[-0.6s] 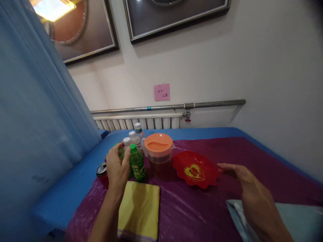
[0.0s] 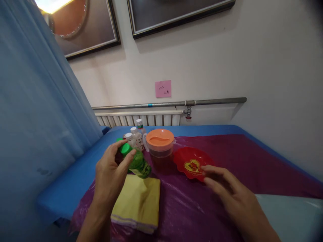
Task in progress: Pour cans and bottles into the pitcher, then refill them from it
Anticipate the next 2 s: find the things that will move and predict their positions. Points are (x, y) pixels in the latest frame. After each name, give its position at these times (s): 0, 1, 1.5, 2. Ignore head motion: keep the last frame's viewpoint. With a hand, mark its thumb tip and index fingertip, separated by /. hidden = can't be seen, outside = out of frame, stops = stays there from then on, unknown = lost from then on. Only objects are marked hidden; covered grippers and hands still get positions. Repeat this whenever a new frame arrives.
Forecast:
green plastic bottle: (138, 165) (229, 174) (224, 145) (206, 131)
green bottle cap: (126, 149) (174, 186) (177, 197) (177, 197)
left hand: (135, 150)/(129, 142) (176, 190)/(177, 182) (162, 170)/(160, 167) (152, 144)/(151, 143)
right hand: (205, 177)/(200, 170) (215, 178)/(228, 158) (210, 147)/(220, 132) (199, 132)/(206, 126)

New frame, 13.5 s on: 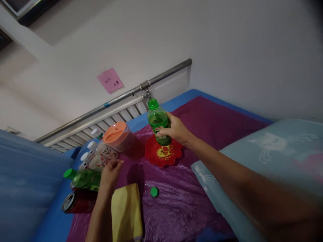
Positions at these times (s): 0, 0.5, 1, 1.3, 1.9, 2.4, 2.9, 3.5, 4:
green plastic bottle: (159, 124) (161, 124) (149, 130) (148, 130) (178, 99) (172, 111) (165, 109) stops
green bottle cap: (154, 192) (149, 175) (130, 125) (132, 124) (169, 92) (176, 98) (168, 94) stops
left hand: (125, 157)/(124, 158) (149, 179)/(149, 171) (136, 126)/(131, 122) (138, 125)/(134, 122) (147, 141)/(146, 142) (149, 153)/(151, 154) (148, 153)/(150, 153) (150, 153)/(151, 154) (150, 153)/(152, 156)
right hand: (157, 132)/(157, 119) (156, 136)/(154, 121) (151, 142)/(145, 127) (153, 142)/(146, 127) (171, 117)/(174, 102) (178, 119)/(181, 106) (187, 128)/(184, 129) (179, 127)/(180, 122) (180, 126)/(178, 119)

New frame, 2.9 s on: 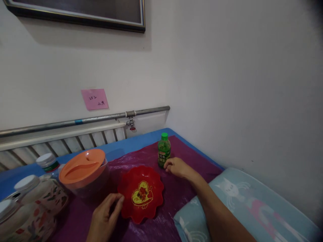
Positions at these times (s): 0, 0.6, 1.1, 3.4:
left hand: (124, 199)/(125, 199) (125, 198)/(126, 200) (125, 199)/(127, 203) outside
right hand: (168, 166)/(165, 167) (159, 163)/(160, 158) (159, 162)/(158, 154) (168, 218)/(165, 196)

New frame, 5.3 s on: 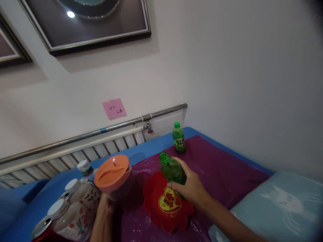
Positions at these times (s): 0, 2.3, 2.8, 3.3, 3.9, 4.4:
green plastic bottle: (173, 171) (164, 183) stops
right hand: (170, 181)/(170, 157) (167, 198)/(160, 168) (167, 199)/(159, 169) stops

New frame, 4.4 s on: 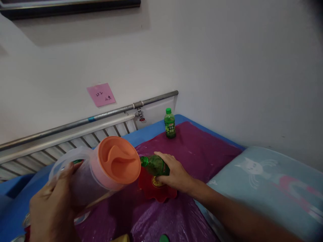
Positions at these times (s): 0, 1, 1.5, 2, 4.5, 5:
clear pitcher with orange lid: (102, 173) (102, 173) (102, 173) (102, 174) hidden (112, 168)
green plastic bottle: (156, 165) (156, 166) (155, 166) (155, 166) (164, 162) (168, 159)
right hand: (160, 176)/(151, 153) (160, 177)/(151, 153) (160, 176)/(151, 154) (159, 178)/(152, 154) (160, 169)/(161, 148) (163, 168)/(165, 145)

